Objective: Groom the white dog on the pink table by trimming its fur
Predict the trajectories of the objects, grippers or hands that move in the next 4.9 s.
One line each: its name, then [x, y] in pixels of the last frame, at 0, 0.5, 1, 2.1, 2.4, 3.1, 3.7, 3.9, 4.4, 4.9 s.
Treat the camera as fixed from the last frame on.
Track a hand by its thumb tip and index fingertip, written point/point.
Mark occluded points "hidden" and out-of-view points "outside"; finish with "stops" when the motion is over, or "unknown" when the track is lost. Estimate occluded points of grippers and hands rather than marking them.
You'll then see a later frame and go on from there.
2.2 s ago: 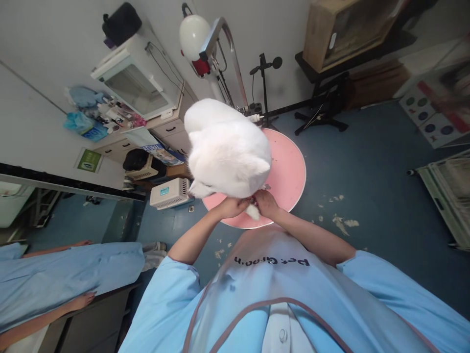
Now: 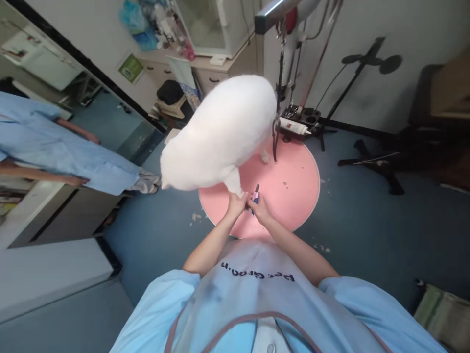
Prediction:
pink and blue nail clippers: [258, 205] [259, 196] [256, 192] [261, 205] [261, 204] [263, 207] [263, 208] [263, 205] [263, 211] [265, 207]
white dog: [222, 132] [217, 129] [214, 131] [210, 132] [209, 131] stops

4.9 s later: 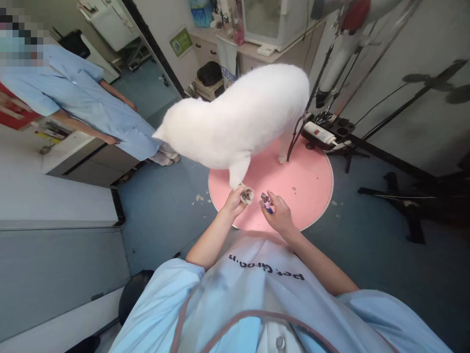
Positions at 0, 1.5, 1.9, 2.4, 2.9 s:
right hand: [264, 204]/[266, 192] [263, 202]/[260, 191] [259, 204]/[254, 195] [264, 206]/[261, 195] [264, 208]/[262, 197]

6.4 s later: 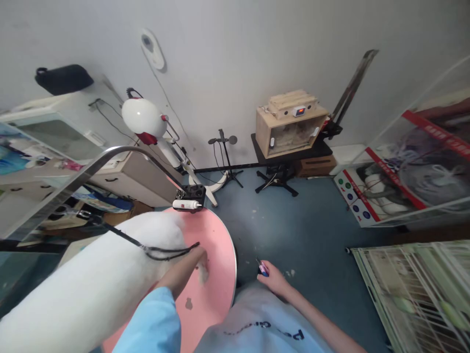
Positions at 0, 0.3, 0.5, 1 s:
pink and blue nail clippers: [262, 269] [263, 277] [240, 263] [240, 242]
white dog: hidden [94, 283] [100, 275] [65, 280]
right hand: [260, 275]/[258, 266] [254, 272]/[255, 271] [238, 251]/[237, 258] [229, 247]/[235, 241]

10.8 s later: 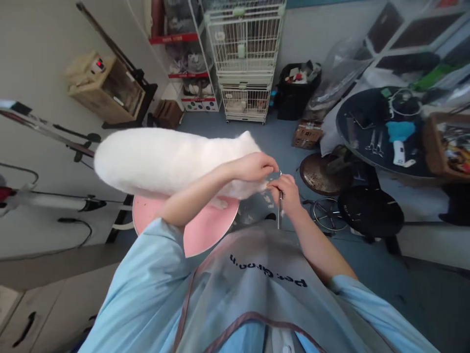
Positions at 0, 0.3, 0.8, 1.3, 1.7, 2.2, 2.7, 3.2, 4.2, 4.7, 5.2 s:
silver grooming scissors: [280, 200] [277, 194] [266, 188] [255, 189] [258, 179] [259, 174] [260, 169] [261, 169] [257, 177] [247, 176] [239, 178]
white dog: [176, 162] [192, 161] [194, 162] [196, 163] [193, 160] [192, 158] [195, 158] [195, 158] [201, 162] [205, 164] [206, 166]
left hand: [267, 172]/[273, 178] [263, 179]/[264, 182] [260, 168]/[257, 170] [257, 157]/[251, 159] [258, 152]/[252, 155] [256, 146]/[253, 148] [257, 140]/[253, 143] [260, 142]/[256, 145] [251, 125]/[245, 129] [251, 118]/[244, 122] [249, 114]/[241, 117]
right hand: [269, 186]/[267, 189] [267, 179]/[264, 182] [251, 200]/[254, 192] [250, 204]/[250, 201] [253, 197]/[253, 192] [255, 192]/[254, 186] [255, 190]/[254, 184] [260, 191]/[257, 186] [251, 195]/[251, 189] [247, 189]/[248, 179] [243, 185]/[245, 178]

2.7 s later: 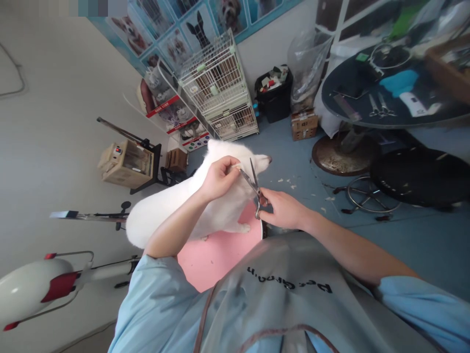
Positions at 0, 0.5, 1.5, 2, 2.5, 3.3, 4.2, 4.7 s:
silver grooming scissors: [256, 189] [256, 188] [259, 195] [251, 196] [244, 201] [244, 203] [246, 201] [253, 195]
white dog: [195, 203] [194, 204] [203, 204] [207, 204] [210, 205] [216, 201] [225, 198] [231, 183]
left hand: [241, 167]/[239, 169] [243, 168]/[242, 170] [231, 157]/[228, 160] [228, 151]/[225, 155] [225, 149]/[220, 153] [225, 150]/[220, 155] [228, 154]/[222, 158] [229, 162]/[226, 167]
right hand: [262, 209]/[259, 203] [266, 209]/[261, 205] [262, 213]/[261, 207] [258, 208]/[256, 197] [252, 205]/[252, 197] [253, 210]/[252, 202] [258, 213]/[255, 204] [265, 208]/[258, 201]

